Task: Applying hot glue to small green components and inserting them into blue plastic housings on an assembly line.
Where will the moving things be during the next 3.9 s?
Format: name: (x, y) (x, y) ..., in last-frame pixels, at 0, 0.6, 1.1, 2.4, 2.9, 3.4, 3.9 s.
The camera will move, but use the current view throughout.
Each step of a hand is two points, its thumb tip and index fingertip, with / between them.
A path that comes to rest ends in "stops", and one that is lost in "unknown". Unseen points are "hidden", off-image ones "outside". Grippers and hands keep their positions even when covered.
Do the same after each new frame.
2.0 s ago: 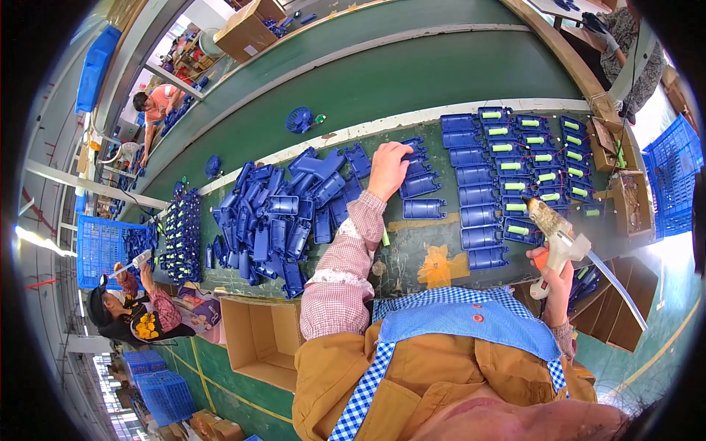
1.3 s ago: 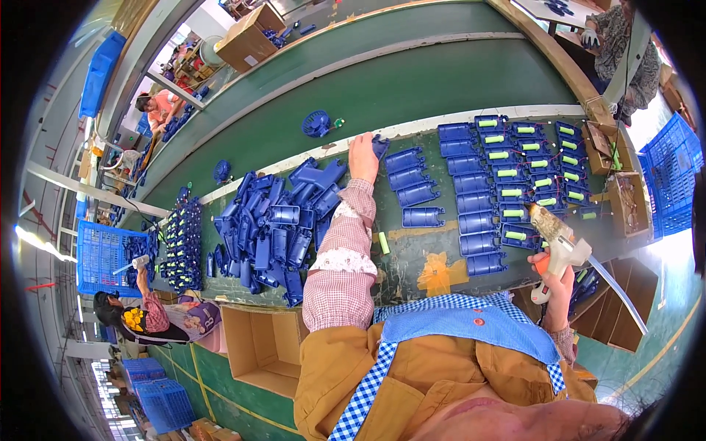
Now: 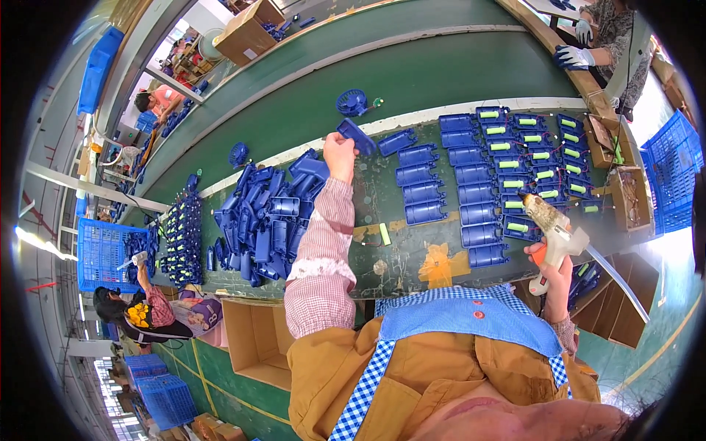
blue plastic housing: (356, 137) (372, 132) (393, 127) (413, 131) stops
blue plastic housing: (397, 142) (397, 142) (405, 143) (416, 147) stops
blue plastic housing: hidden hidden hidden (335, 164) (336, 165) (363, 177) (382, 180)
blue plastic housing: hidden hidden hidden hidden hidden (359, 190) (373, 201)
left hand: (351, 140)/(345, 137) (362, 140)/(356, 130) (391, 140)/(391, 136) (334, 196)/(329, 168) (334, 186)/(333, 165) (352, 171)/(341, 164) (370, 190)/(362, 187)

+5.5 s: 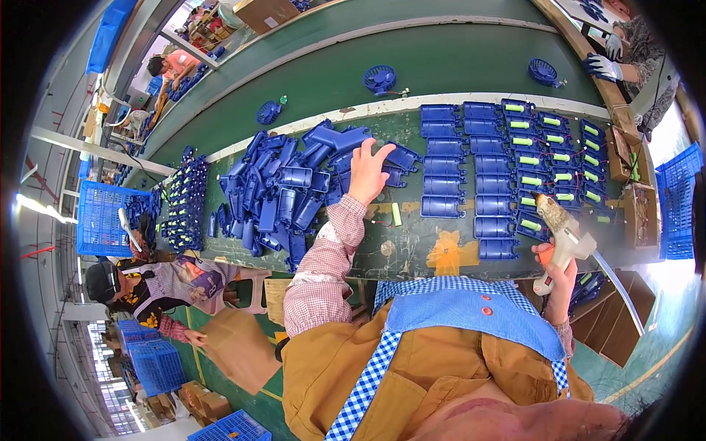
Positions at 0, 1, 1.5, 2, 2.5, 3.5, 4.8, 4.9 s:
white hot glue gun: hidden (566, 239) (568, 240) (569, 243) (572, 236) (530, 209) (503, 209) (511, 216)
small green battery with wires: (396, 214) (396, 214) (396, 214) (396, 214) (403, 214) (486, 255) (465, 273) (470, 279)
blue plastic housing: (402, 158) (386, 144) (442, 236) (449, 219) stops
blue plastic housing: (390, 176) (387, 169) (435, 258) (448, 242) stops
left hand: (384, 175)/(391, 150) (376, 165)/(374, 159) (428, 251)/(429, 244) (442, 234)/(441, 223) (394, 216)/(398, 206) (486, 258)/(476, 256) (467, 282)/(455, 275) (466, 286)/(451, 280)

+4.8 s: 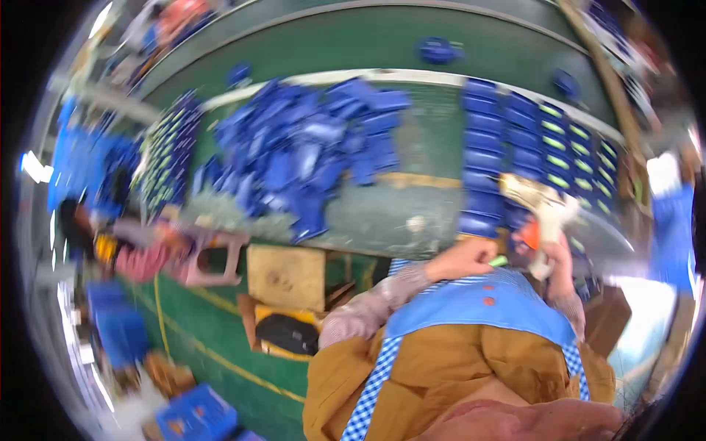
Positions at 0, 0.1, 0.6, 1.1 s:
white hot glue gun: (548, 207) (555, 216) (584, 218) (584, 194)
small green battery with wires: (498, 261) (500, 269) (490, 212) (481, 70)
left hand: (493, 270)/(484, 261) (491, 275)/(479, 266) (484, 219)/(488, 211) (480, 74)/(479, 74)
right hand: (551, 250)/(536, 221) (550, 252)/(536, 224) (573, 245)/(567, 220) (575, 224)/(568, 199)

